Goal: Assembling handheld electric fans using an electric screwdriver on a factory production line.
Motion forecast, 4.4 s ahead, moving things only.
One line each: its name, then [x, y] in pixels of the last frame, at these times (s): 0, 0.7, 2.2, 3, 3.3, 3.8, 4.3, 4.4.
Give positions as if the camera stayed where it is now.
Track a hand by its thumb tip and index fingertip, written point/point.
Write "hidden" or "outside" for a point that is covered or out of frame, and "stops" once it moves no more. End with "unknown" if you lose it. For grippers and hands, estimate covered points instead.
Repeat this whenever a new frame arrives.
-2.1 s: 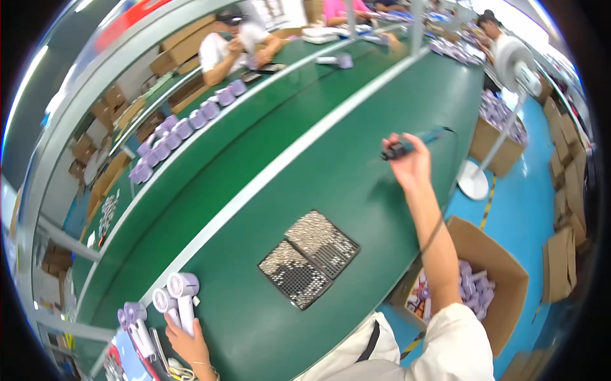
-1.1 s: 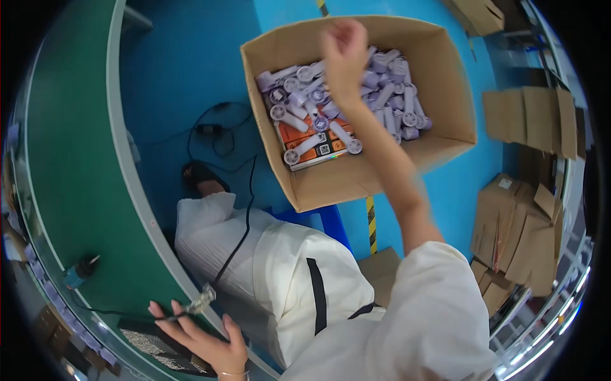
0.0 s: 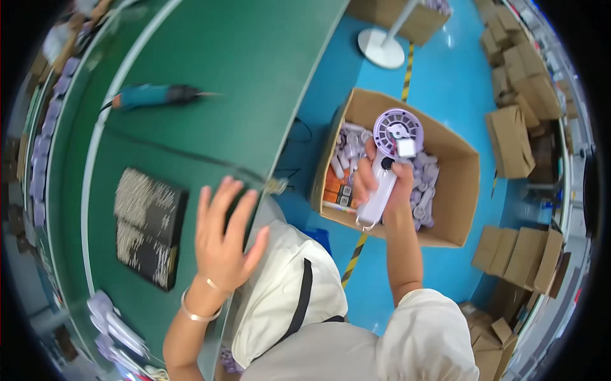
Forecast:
teal electric screwdriver: [155, 95] [153, 87] [97, 252] [104, 259] [104, 257] [90, 298] [99, 354] [102, 360]
purple and white handheld fan: [388, 167] [149, 292] [165, 295] [165, 296] [164, 296] [138, 291] stops
left hand: [261, 234]/[253, 197] [148, 301]/[158, 297] [161, 297]/[127, 267] [160, 297]/[126, 267] [159, 296]/[124, 263] [173, 297]/[133, 269] [172, 306]/[154, 298] [172, 308]/[155, 299]
right hand: [395, 170]/[369, 166] [180, 92]/[187, 58] [104, 205]/[83, 174] [106, 202]/[132, 217] [105, 202]/[135, 216] [60, 287]/[57, 271] outside/[60, 345] unknown

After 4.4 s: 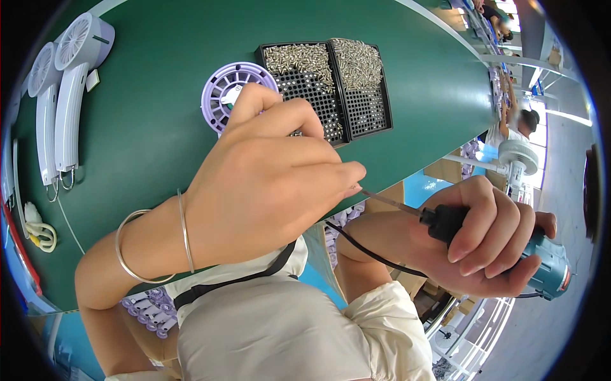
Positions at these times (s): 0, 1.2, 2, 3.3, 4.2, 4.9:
teal electric screwdriver: [506, 248] [464, 133] [374, 8] [483, 49] [410, 26] [294, 8]
purple and white handheld fan: [229, 107] [248, 142] [249, 140] [213, 184] [251, 142] [257, 146]
left hand: [329, 195]/[351, 173] [249, 145]/[249, 60] [255, 143]/[249, 61] [249, 132]/[247, 74] [257, 160]/[248, 69] [260, 160]/[254, 68]

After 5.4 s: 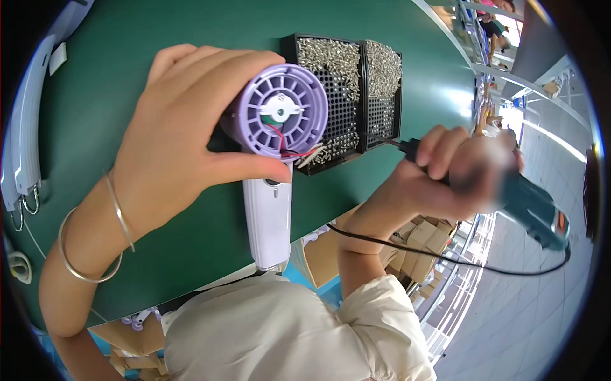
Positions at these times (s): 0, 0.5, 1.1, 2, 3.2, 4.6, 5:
teal electric screwdriver: [498, 188] [478, 179] [486, 188] [389, 242] [480, 176] [485, 187] [517, 220]
purple and white handheld fan: [271, 157] [273, 161] [277, 159] [273, 163] [269, 161] [275, 158] [269, 171]
left hand: [263, 177]/[269, 69] [270, 186]/[265, 71] [263, 177]/[276, 71] [267, 164]/[285, 67] [257, 174]/[269, 67] [267, 168]/[285, 65] [263, 171]/[268, 73]
right hand: [501, 177]/[505, 164] [472, 154]/[437, 162] [488, 174]/[502, 158] unknown

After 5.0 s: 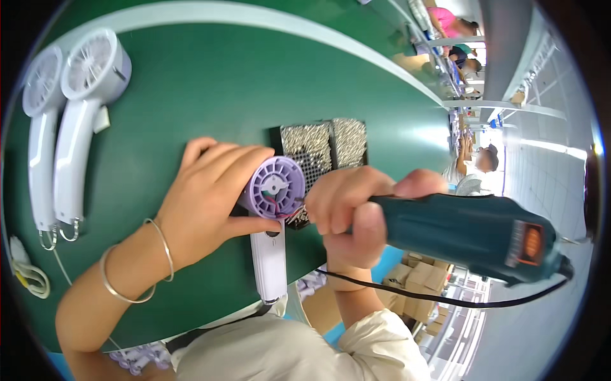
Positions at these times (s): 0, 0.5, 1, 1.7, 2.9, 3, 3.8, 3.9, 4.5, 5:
teal electric screwdriver: [444, 229] [483, 250] [444, 221] [436, 218] [334, 372] [336, 373] [389, 363] [415, 332] [432, 260] [444, 231]
purple and white handheld fan: [270, 224] [257, 248] [236, 245] [233, 238] [202, 263] [203, 263] [197, 274] [175, 258] [131, 108] [81, 135]
left hand: [266, 224]/[268, 153] [234, 199]/[229, 123] [237, 181]/[240, 139] [209, 173]/[217, 154] [229, 172]/[232, 163] [230, 174]/[233, 165] [242, 160]/[240, 150] [235, 144]/[227, 131] [172, 62]/[168, 49] outside
right hand: [356, 206]/[408, 183] [497, 271]/[508, 213] [450, 232]/[449, 182] [444, 226]/[447, 181] outside outside [353, 376]/[386, 358] [400, 360]/[430, 305] [429, 270]/[427, 225] [442, 237]/[440, 210]

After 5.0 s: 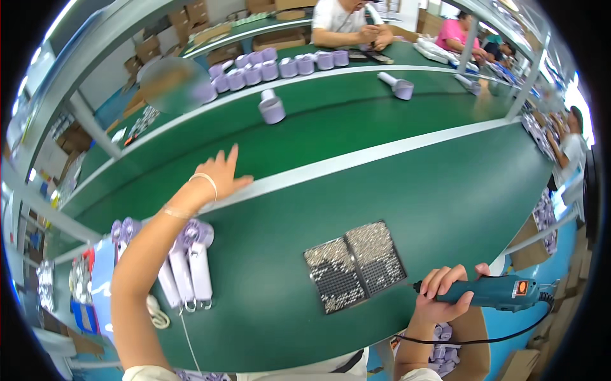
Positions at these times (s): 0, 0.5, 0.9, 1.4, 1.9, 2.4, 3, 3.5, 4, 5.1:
teal electric screwdriver: [482, 291] [461, 310] [478, 297] [406, 262] [364, 255] [362, 257] [349, 306] [335, 366] outside [281, 338]
purple and white handheld fan: [271, 106] [253, 101] [231, 291] [259, 319] [277, 320] [283, 322] [292, 360] [292, 360] [292, 360] [301, 313]
left hand: [248, 180]/[229, 148] [253, 102]/[239, 92] [232, 253]/[224, 257] [268, 318]/[251, 270] [271, 315]/[256, 276] [272, 316]/[254, 274] [284, 323]/[274, 288] [290, 325]/[286, 317] [288, 328]/[281, 319] [279, 319]/[259, 272]
right hand: [475, 300]/[475, 268] [439, 306]/[464, 283] [467, 297]/[482, 261] [395, 270]/[397, 209] [334, 241]/[355, 213] [342, 244]/[356, 220] [363, 308]/[337, 282] outside/[330, 358] outside [289, 349]/[254, 309]

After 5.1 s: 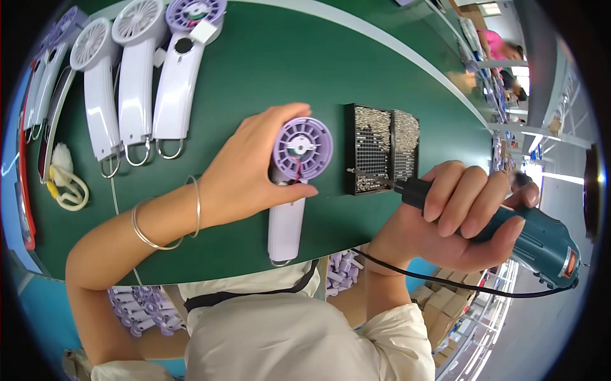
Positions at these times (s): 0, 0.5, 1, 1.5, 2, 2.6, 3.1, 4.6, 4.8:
teal electric screwdriver: [501, 229] [432, 199] [366, 217] [455, 262] [479, 192] [474, 185] [476, 192] [485, 240] [492, 212]
purple and white handheld fan: [292, 186] [312, 191] [316, 190] [310, 194] [259, 197] [257, 200] [270, 198] [275, 195] [261, 196]
left hand: [301, 190]/[309, 108] [306, 187]/[314, 112] [306, 181]/[313, 114] [311, 182]/[314, 117] [280, 184]/[299, 117] [278, 186]/[298, 115] [281, 185]/[299, 115] [295, 185]/[305, 121] [289, 184]/[300, 119]
right hand: [522, 239]/[541, 192] [486, 221]/[471, 132] [374, 254]/[397, 183] [491, 306]/[525, 223] [476, 172]/[492, 167] [465, 161]/[485, 156] [471, 171]/[484, 162] [493, 260]/[519, 220] [494, 198]/[504, 193]

